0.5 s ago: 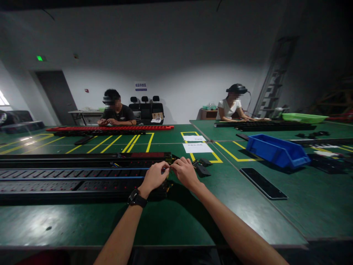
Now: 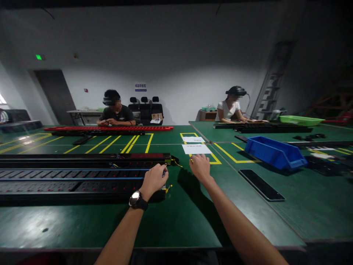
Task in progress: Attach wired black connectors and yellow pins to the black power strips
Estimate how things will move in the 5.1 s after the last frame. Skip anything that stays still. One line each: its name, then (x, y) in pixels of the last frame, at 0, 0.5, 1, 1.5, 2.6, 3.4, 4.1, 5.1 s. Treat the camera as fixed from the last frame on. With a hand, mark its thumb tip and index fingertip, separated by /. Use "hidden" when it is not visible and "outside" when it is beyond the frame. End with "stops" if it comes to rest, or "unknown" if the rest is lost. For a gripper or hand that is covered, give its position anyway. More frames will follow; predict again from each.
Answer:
small black wired connector: (175, 160) (179, 160) (172, 163) hidden hidden (184, 158) stops
right hand: (191, 160)/(191, 160) (186, 156)/(184, 157) (175, 162)/(176, 165) (168, 161)/(169, 162) (167, 153)/(168, 156) (211, 164)/(214, 166) unknown

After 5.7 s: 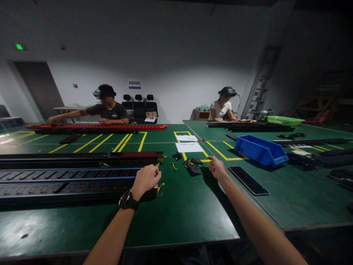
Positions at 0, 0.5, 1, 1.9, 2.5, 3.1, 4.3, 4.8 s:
left hand: (159, 172)/(156, 178) (160, 172)/(156, 177) (159, 172)/(156, 177) (160, 172)/(156, 178) (160, 169)/(161, 170) (165, 174)/(166, 175) unknown
right hand: (209, 157)/(208, 158) (208, 157)/(208, 158) (207, 156)/(205, 158) (182, 163)/(182, 165) (163, 173)/(164, 176) (164, 175)/(165, 178) unknown

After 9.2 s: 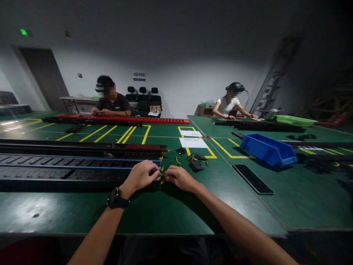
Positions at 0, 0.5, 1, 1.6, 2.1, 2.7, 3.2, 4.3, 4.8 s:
left hand: (158, 172)/(157, 173) (158, 172)/(158, 173) (159, 173)/(158, 175) (161, 173)/(160, 175) (167, 179)/(164, 178) (164, 178)/(162, 176) stops

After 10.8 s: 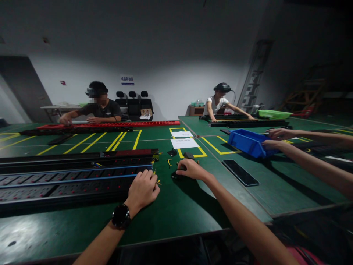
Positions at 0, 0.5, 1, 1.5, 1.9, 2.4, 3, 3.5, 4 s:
black connector with yellow-tipped wires: (179, 171) (179, 174) (166, 182) stops
left hand: (156, 184)/(154, 184) (156, 184)/(155, 184) (166, 190)/(157, 183) (161, 188)/(156, 183) (157, 186)/(155, 184) stops
right hand: (177, 172)/(178, 171) (178, 181)/(178, 175) (165, 188)/(162, 181) (164, 188)/(162, 182) (161, 184)/(159, 180) (162, 184)/(161, 181) (166, 183)/(163, 182) stops

